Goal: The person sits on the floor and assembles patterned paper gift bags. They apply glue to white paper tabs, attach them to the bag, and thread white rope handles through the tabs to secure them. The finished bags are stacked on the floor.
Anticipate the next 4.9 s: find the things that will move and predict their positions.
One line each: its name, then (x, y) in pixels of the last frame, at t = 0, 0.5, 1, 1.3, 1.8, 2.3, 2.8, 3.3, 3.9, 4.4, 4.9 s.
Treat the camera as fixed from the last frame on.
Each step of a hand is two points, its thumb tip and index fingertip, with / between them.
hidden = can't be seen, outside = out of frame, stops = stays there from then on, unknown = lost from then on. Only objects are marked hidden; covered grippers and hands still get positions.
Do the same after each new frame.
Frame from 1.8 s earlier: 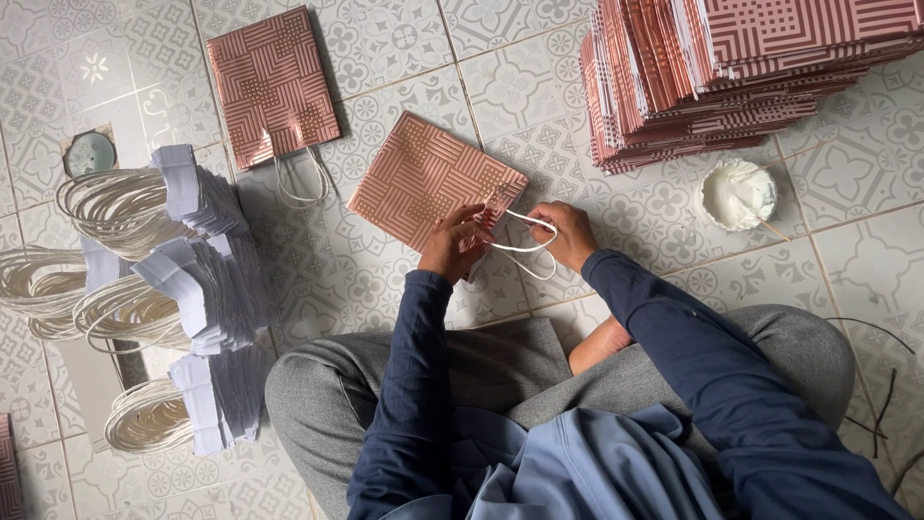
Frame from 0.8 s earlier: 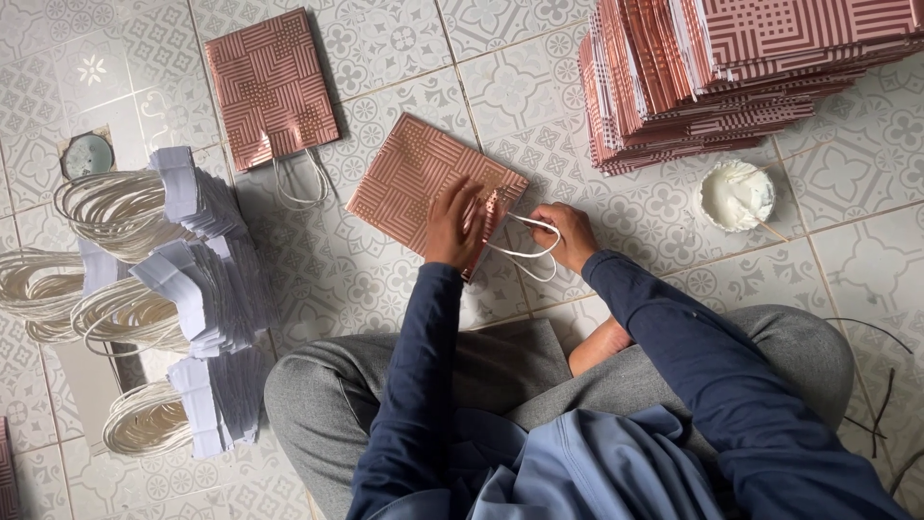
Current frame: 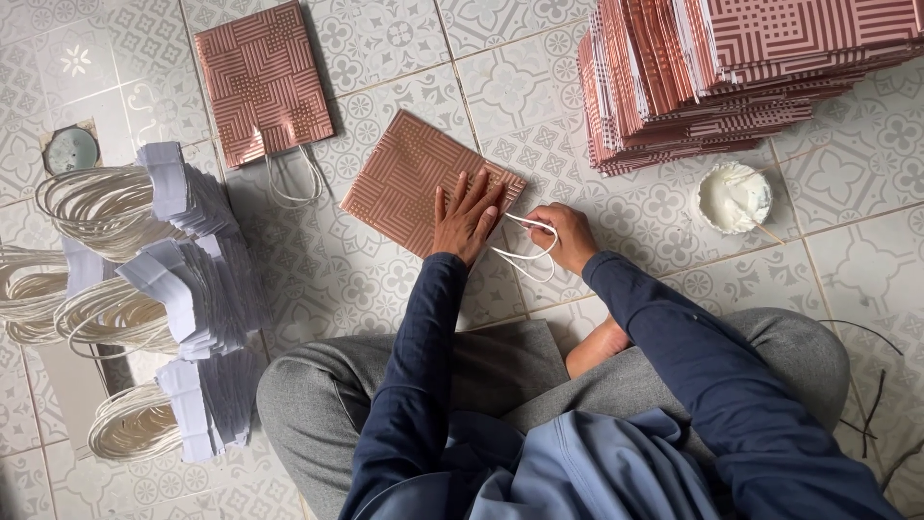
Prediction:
copper patterned gift bag with white rope handles: (429, 185) (428, 183) (431, 183) (433, 184) (430, 186) (428, 182) (412, 173) (407, 175) (424, 198) (374, 118) (263, 73)
left hand: (494, 209)/(503, 183) (493, 206)/(502, 183) (503, 222)/(506, 188) (502, 224)/(506, 189) (502, 223)/(513, 192) (510, 228)/(517, 194) (499, 231)/(508, 196) (506, 230)/(498, 198) (437, 258)/(392, 250) (362, 217)/(333, 193) (264, 142)/(226, 118)
right hand: (530, 231)/(526, 222) (529, 231)/(524, 224) (532, 232)/(526, 222) (543, 243)/(527, 218) (519, 274)/(518, 266) (533, 246)/(531, 225) (457, 211)/(445, 169) (452, 222)/(439, 188) (513, 193)/(512, 175) (478, 170)/(483, 128) (342, 108)/(334, 83)

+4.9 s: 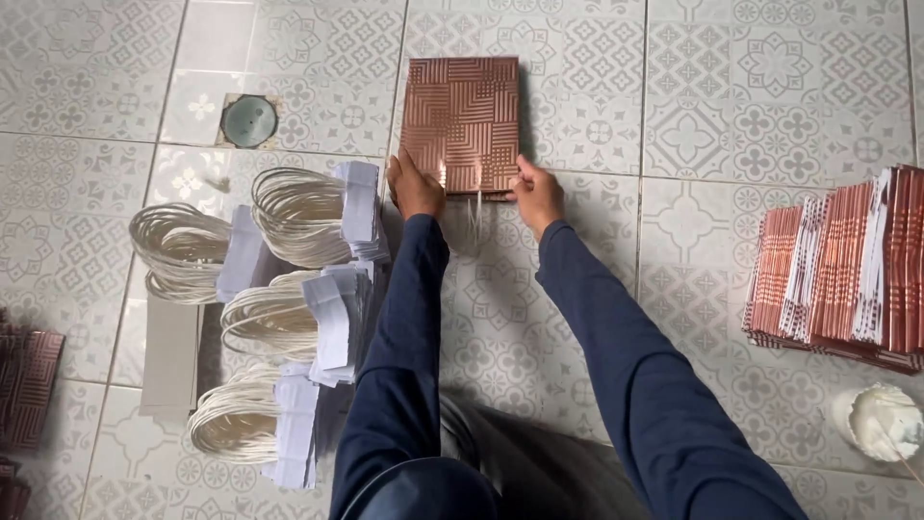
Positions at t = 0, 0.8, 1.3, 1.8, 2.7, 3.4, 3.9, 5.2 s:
pink patterned paper bag with barcode: hidden outside outside outside outside (644, 329) (567, 355) (576, 351)
left hand: (422, 178)/(399, 145) outside/(918, 318) outside outside outside (598, 351)/(562, 320) (551, 400)/(502, 364) (189, 456)/(171, 454)
right hand: (515, 181)/(518, 155) outside outside outside outside (708, 295)/(723, 256) (569, 278)/(564, 258) (317, 455)/(324, 397)

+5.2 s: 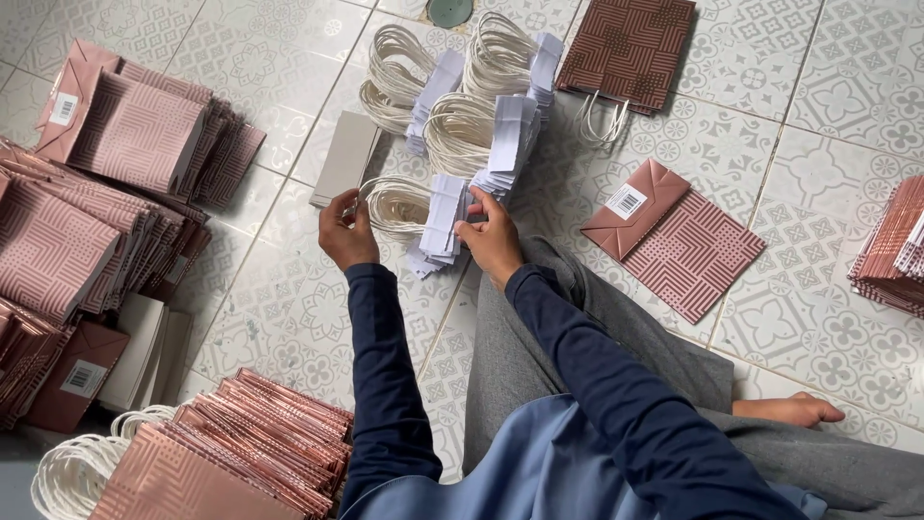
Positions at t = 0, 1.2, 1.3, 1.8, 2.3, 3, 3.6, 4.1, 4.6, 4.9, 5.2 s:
white rope handle with paper tab: (433, 212) (835, 338) (830, 340) (817, 338) (821, 340) (824, 341) (819, 338) stops
white rope handle with paper tab: (437, 217) (859, 345) (853, 347) (844, 354) (850, 355) (853, 356) (846, 352) stops
thin wooden glue stick: hidden outside outside outside outside outside outside (886, 319) (884, 313) (873, 337) (881, 323)
left hand: (362, 202)/(355, 191) (759, 351)/(784, 313) (755, 358)/(781, 315) (748, 351)/(773, 309) stops
right hand: (459, 225)/(473, 189) outside outside outside outside outside outside (886, 323)/(879, 314) (882, 316)/(878, 308) (874, 332)/(864, 326) (881, 323)/(873, 317)

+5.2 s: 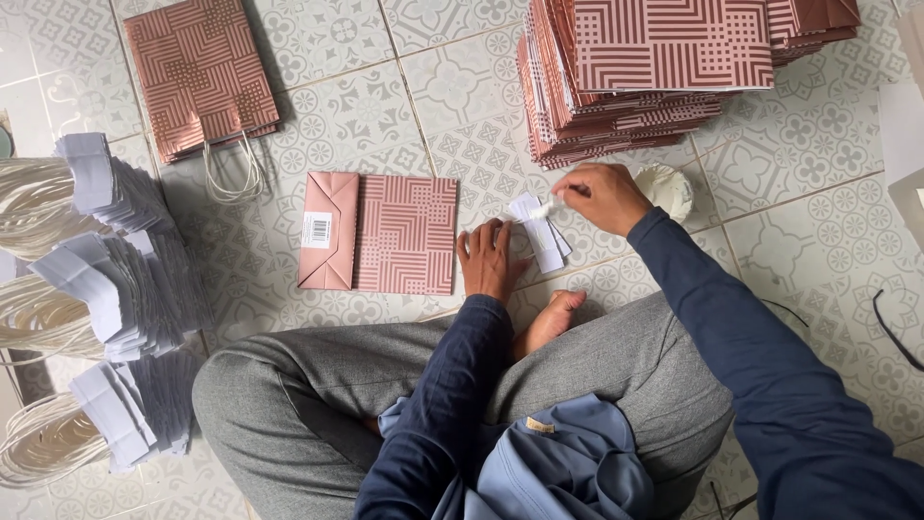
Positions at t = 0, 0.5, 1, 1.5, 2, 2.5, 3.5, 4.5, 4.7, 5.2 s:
white rope handle with paper tab: (528, 237) (527, 236) (522, 215) (479, 140) stops
white rope handle with paper tab: (546, 241) (546, 240) (535, 233) (535, 233) (546, 219) (531, 240) (530, 237) (532, 242) stops
thin wooden glue stick: (556, 202) (563, 237) (572, 160) (566, 164) (576, 140) (554, 198) (562, 246) (707, 202) (687, 218) (686, 225)
left hand: (523, 267)/(509, 224) (525, 267)/(509, 223) (513, 243)/(495, 201) (502, 183)/(482, 153) (516, 245)/(512, 242) (518, 268)/(510, 231) stops
right hand: (563, 195)/(558, 191) (568, 227)/(562, 227) (596, 159)/(589, 150) (585, 159)/(579, 151) (615, 136)/(607, 124) (563, 192)/(558, 184) (567, 237)/(562, 242) (728, 212)/(716, 201) (703, 243)/(696, 221) (697, 253)/(699, 221)

